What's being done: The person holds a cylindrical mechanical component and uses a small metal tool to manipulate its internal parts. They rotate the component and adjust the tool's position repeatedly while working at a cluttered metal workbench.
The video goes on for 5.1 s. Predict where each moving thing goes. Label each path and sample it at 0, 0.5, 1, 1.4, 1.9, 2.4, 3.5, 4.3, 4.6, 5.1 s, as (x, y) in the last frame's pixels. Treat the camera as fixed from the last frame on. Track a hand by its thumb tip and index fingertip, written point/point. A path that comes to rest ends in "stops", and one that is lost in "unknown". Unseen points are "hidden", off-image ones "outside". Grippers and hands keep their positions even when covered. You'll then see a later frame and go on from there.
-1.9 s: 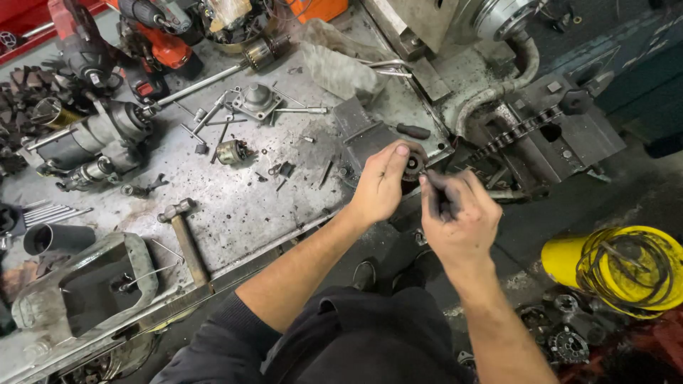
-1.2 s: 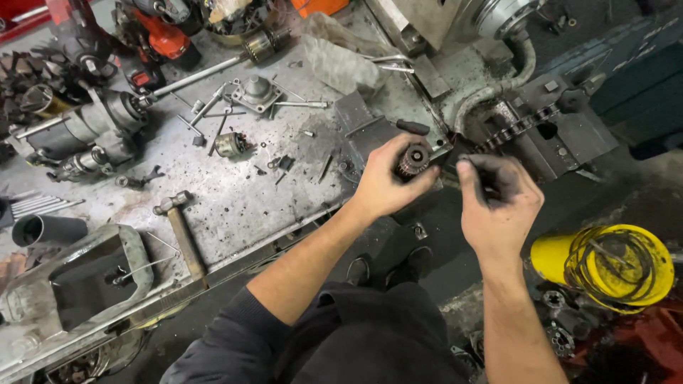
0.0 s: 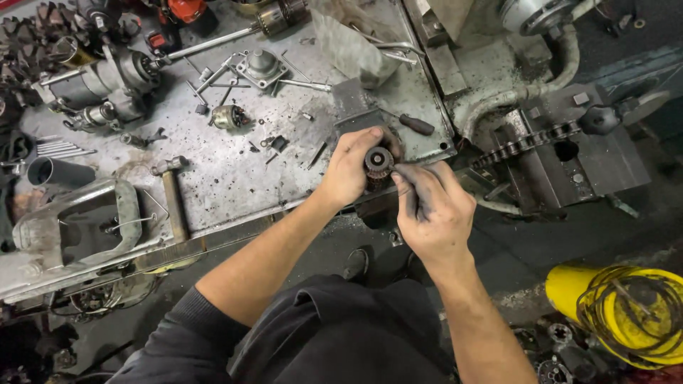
right hand: (397, 174)/(399, 164) (411, 168)/(419, 163) (399, 179)/(407, 175) (397, 180)/(405, 177) (388, 178)/(396, 176) (396, 175)/(404, 171) (395, 182)/(396, 175) (406, 172)/(412, 164) (406, 170)/(414, 162) (410, 175)/(409, 165)

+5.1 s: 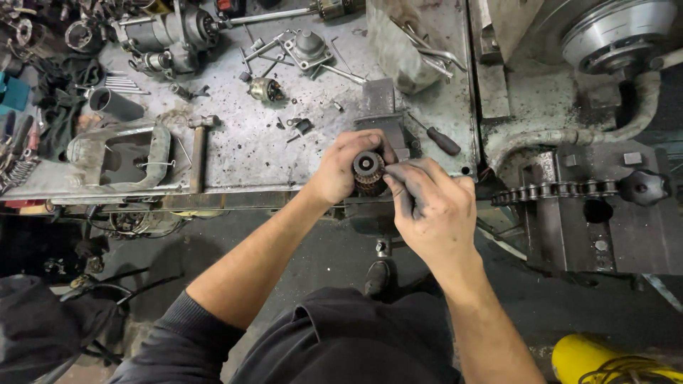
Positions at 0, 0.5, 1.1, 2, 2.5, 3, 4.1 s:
cylindrical motor armature with copper windings: (368, 170) (373, 171) (374, 169) (375, 168) (372, 169) (366, 172) (337, 173)
left hand: (373, 137)/(387, 161) (374, 141)/(386, 162) (375, 142)/(386, 157) (379, 141)/(389, 157) (378, 140)/(388, 156) (373, 148)/(395, 156) (363, 206)/(388, 151)
right hand: (391, 179)/(391, 168) (401, 164)/(407, 158) (396, 168)/(401, 160) (401, 176)/(402, 162) (384, 172)/(387, 161) (555, 197)/(540, 192) (448, 272)/(433, 270)

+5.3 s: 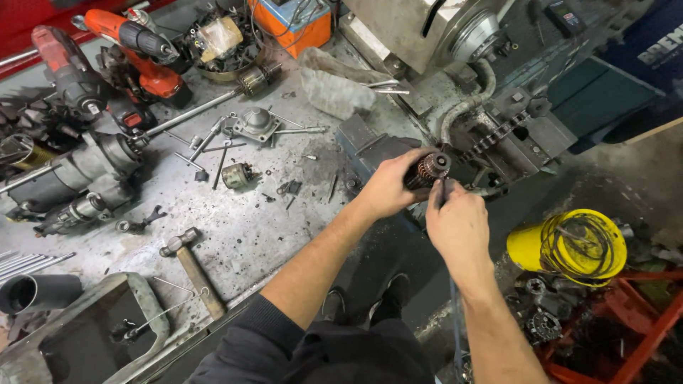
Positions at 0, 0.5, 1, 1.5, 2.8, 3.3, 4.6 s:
thin metal hacksaw blade: (452, 272) (415, 280) (409, 204) (368, 261) (387, 271) (388, 293) (381, 272)
left hand: (435, 195)/(435, 149) (430, 231)/(438, 237) (411, 216)/(409, 218) (421, 197)/(415, 189) (430, 193)/(421, 187) (430, 206)/(426, 198) (431, 189)/(419, 181)
right hand: (437, 182)/(441, 195) (435, 213)/(415, 220) (422, 205)/(420, 160) (407, 199)/(406, 162) (413, 190)/(409, 165) (412, 192)/(410, 161) (413, 180)/(410, 159)

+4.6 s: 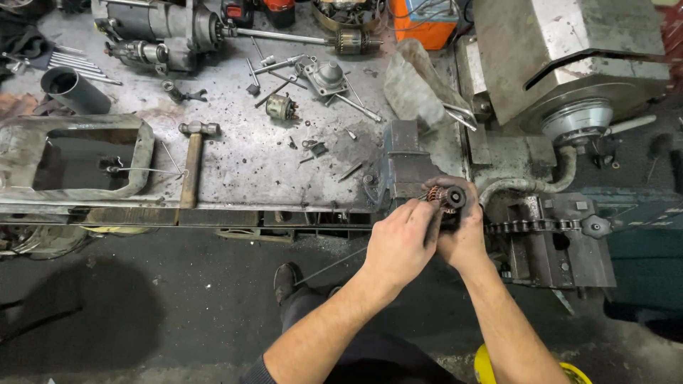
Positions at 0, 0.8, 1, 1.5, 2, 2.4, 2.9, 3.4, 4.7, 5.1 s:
cylindrical motor armature with copper windings: (449, 198) (453, 196) (455, 196) (454, 200) (454, 205) (454, 212) (449, 210) (452, 214) (448, 213) (447, 211)
thin metal hacksaw blade: (344, 259) (338, 245) (338, 244) (325, 228) (339, 205) (339, 203) (338, 200) (337, 197) hidden (326, 161)
left hand: (439, 221)/(433, 206) (441, 210)/(436, 198) (440, 212)/(439, 196) (425, 213)/(434, 197) (436, 211)/(432, 201) (432, 211)/(429, 201) (431, 218)/(433, 205) (421, 218)/(436, 199) (418, 205)/(426, 193) (414, 191)/(423, 180)
right hand: (430, 205)/(440, 184) (426, 202)/(443, 182) (427, 204)/(446, 182) (423, 215)/(442, 185) (425, 211)/(447, 189) (416, 220)/(446, 193) stops

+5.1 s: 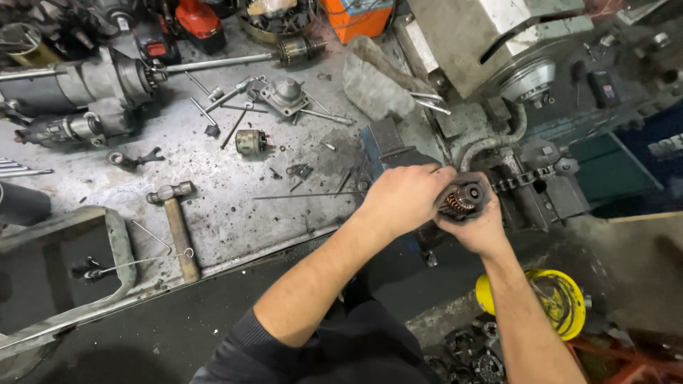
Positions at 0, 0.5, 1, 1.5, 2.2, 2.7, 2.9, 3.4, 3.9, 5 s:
cylindrical motor armature with copper windings: (462, 199) (463, 198) (464, 198) (455, 195) (444, 190) stops
thin metal hacksaw blade: (341, 193) (349, 195) (349, 194) (334, 180) (344, 161) (351, 148) (354, 145) (361, 147) (364, 147) (374, 139)
left hand: (440, 197)/(444, 183) (449, 201)/(451, 188) (446, 205)/(451, 191) (438, 200)/(442, 192) (439, 191)/(443, 179) (429, 186)/(444, 180) (436, 183)/(445, 177) (442, 189)/(448, 181) (439, 191)/(446, 184) (443, 186)/(451, 180)

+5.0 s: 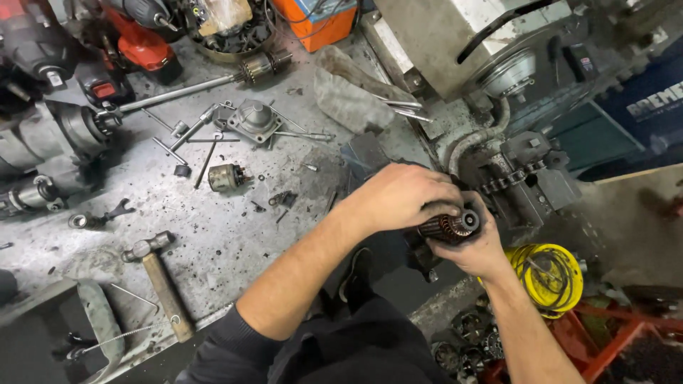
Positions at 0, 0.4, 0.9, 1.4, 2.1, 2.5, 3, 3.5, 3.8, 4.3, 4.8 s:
thin metal hacksaw blade: (365, 167) (363, 169) (363, 169) (373, 148) (387, 149) (386, 149) (389, 131) (411, 189) (432, 245) (481, 300) (477, 320)
left hand: (448, 213)/(454, 203) (448, 213)/(454, 203) (448, 215)/(455, 206) (442, 210)/(445, 210) (447, 212)/(461, 203) (448, 217)/(458, 207) (442, 214)/(451, 211) (444, 188)/(456, 178) (437, 237)/(430, 221) (469, 283)/(459, 222) (460, 256)/(460, 220)
right hand: (429, 241)/(450, 202) (429, 242)/(449, 208) (429, 243)/(450, 210) (428, 245)/(446, 207) (429, 246)/(449, 206) (428, 248)/(450, 211) (427, 248)/(452, 202) (424, 247)/(445, 206) (469, 262)/(474, 218) (484, 294)/(469, 303) (470, 288)/(458, 302)

